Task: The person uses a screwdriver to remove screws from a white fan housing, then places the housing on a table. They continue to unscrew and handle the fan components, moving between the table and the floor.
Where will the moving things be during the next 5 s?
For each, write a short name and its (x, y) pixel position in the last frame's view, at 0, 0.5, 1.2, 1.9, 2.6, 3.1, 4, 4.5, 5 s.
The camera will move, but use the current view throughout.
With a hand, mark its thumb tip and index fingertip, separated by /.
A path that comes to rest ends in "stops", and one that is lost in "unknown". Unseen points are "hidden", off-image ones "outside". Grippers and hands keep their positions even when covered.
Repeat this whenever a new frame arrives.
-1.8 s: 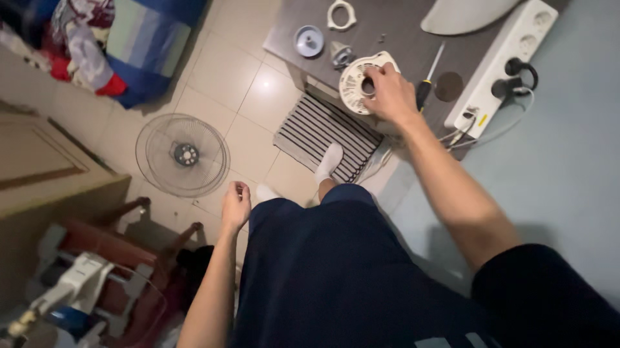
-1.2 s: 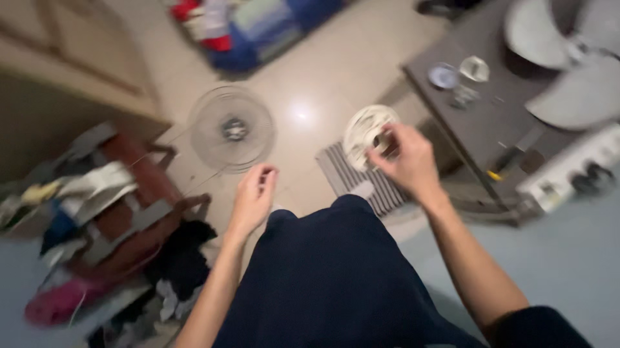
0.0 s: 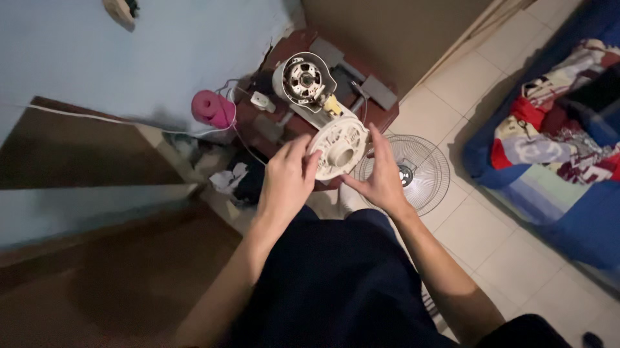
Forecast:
round white vented motor cover: (338, 150) (329, 86) (312, 79) (308, 79) (309, 80) (309, 81) (307, 89) stops
left hand: (317, 152)/(309, 135) (307, 77)/(302, 70) (290, 68)/(286, 63) (287, 66)/(284, 57) (290, 69)/(285, 62) (290, 68)/(289, 56) (289, 87)/(284, 59) (290, 82)/(288, 53) (291, 80)/(287, 54)
right hand: (343, 176)/(372, 125) (329, 126)/(358, 79) (320, 115)/(345, 75) (316, 117)/(342, 77) (316, 117)/(343, 77) (310, 118)/(343, 81) (308, 118)/(338, 78) (305, 118)/(340, 82) (315, 108)/(340, 78)

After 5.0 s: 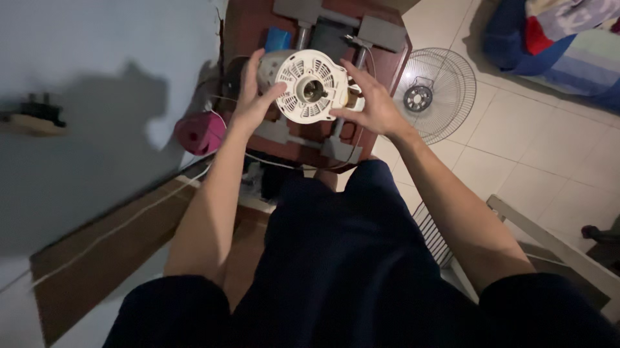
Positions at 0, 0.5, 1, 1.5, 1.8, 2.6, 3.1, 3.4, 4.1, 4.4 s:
left hand: (285, 88)/(260, 50) (310, 108)/(267, 77) (318, 114)/(267, 91) (314, 116)/(262, 94) (285, 103)/(251, 79) (288, 72)/(282, 57) (296, 98)/(261, 45) (288, 96)/(272, 51) (292, 104)/(271, 50) (261, 95)/(233, 64)
right hand: (330, 115)/(344, 60) (337, 103)/(341, 62) (339, 104)/(328, 62) (337, 95)/(327, 64) (331, 95)/(334, 52) (314, 129)/(332, 51) (315, 129)/(335, 51) (313, 129)/(332, 51) (313, 132)/(334, 49) (344, 132)/(377, 80)

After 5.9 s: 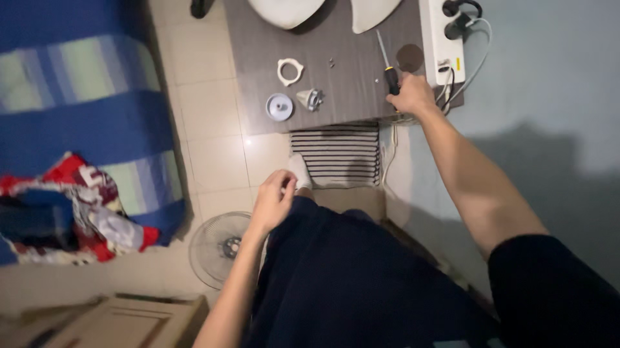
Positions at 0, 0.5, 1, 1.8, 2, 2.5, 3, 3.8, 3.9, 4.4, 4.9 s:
black and yellow screwdriver: (388, 66) (420, 143) (414, 125) (418, 68) (425, 102) (427, 124) (420, 114) (347, 108) (320, 203) outside outside
small metal screw: (331, 63) hidden hidden hidden hidden hidden hidden (290, 210) (271, 301) outside outside
left hand: (294, 180)/(293, 178) (333, 64)/(332, 61) (327, 69)/(331, 58) (339, 106)/(342, 84) (349, 112)/(351, 94) (355, 101)/(351, 86) (339, 123)/(332, 110) (291, 236)/(280, 225) (271, 344)/(259, 337) outside outside
right hand: (388, 99)/(403, 83) (408, 157)/(408, 166) (406, 143)/(411, 155) (406, 94)/(411, 101) (417, 125)/(421, 131) (417, 144)/(421, 150) (413, 135)/(417, 140) (353, 135)/(362, 135) (344, 220)/(345, 213) outside outside

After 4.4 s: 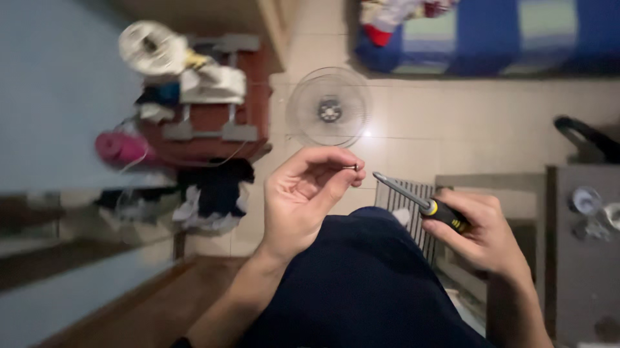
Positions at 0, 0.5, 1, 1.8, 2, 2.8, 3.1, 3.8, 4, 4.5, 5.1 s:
black and yellow screwdriver: (426, 205) (301, 147) (233, 43) (204, 47) (197, 46) (182, 42) (166, 36) (138, 9) (146, 12) outside (149, 18)
small metal screw: (353, 167) (199, 134) (159, 34) (165, 41) (162, 42) (156, 43) hidden hidden hidden hidden hidden
left hand: (347, 178)/(349, 160) (197, 140)/(196, 127) (158, 35)/(163, 28) (170, 74)/(117, 30) (170, 76)/(128, 24) (171, 78)/(132, 27) (172, 75)/(131, 25) stops
right hand: (425, 223)/(433, 213) (308, 161)/(315, 154) (243, 51)/(239, 38) (211, 52)/(218, 53) (201, 51)/(208, 47) (188, 45)/(200, 43) (176, 27)/(171, 20) (153, 12)/outside (152, 4)/outside outside (157, 17)/(175, 13)

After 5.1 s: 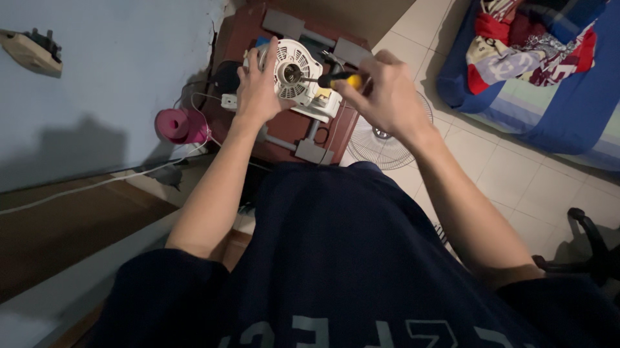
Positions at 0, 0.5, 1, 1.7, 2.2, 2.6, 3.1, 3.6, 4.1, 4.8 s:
right hand: (342, 87)/(362, 86) (344, 83)/(349, 62) (352, 70)/(370, 85) (344, 81)/(346, 65) (349, 87)/(351, 76) (346, 80)/(352, 69) (350, 75)/(363, 69) (337, 82)/(346, 48) (334, 84)/(346, 71) (341, 93)/(340, 67)

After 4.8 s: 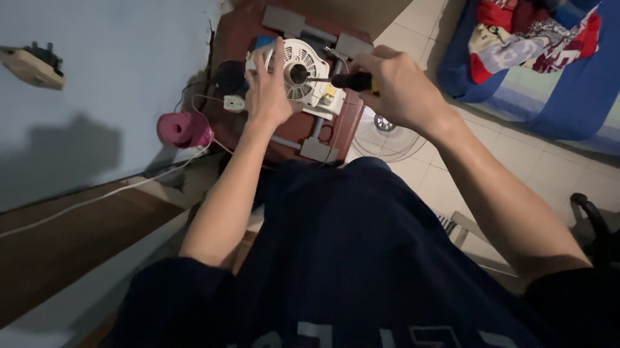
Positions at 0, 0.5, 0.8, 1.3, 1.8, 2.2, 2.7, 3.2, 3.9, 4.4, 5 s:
black and yellow screwdriver: (343, 81) (345, 77) (345, 76) (346, 78) (343, 78) (341, 78) (341, 74) (347, 74) (338, 70) (329, 67) (327, 70)
left hand: (303, 110)/(279, 39) (320, 95)/(257, 57) (320, 93)/(283, 50) (315, 91)/(282, 46) (311, 92)/(278, 46) (313, 91)/(278, 45) (313, 92)/(279, 46) (314, 94)/(277, 45) (310, 94)/(272, 45) (318, 91)/(272, 47) (319, 89)/(273, 46)
right hand: (354, 98)/(353, 71) (357, 89)/(358, 64) (356, 89)/(356, 65) (357, 90)/(356, 68) (357, 85)/(365, 70) (359, 92)/(356, 63) (358, 73)/(373, 56) (350, 87)/(357, 44) (350, 76)/(363, 58) (345, 74)/(335, 52) (330, 83)/(334, 36)

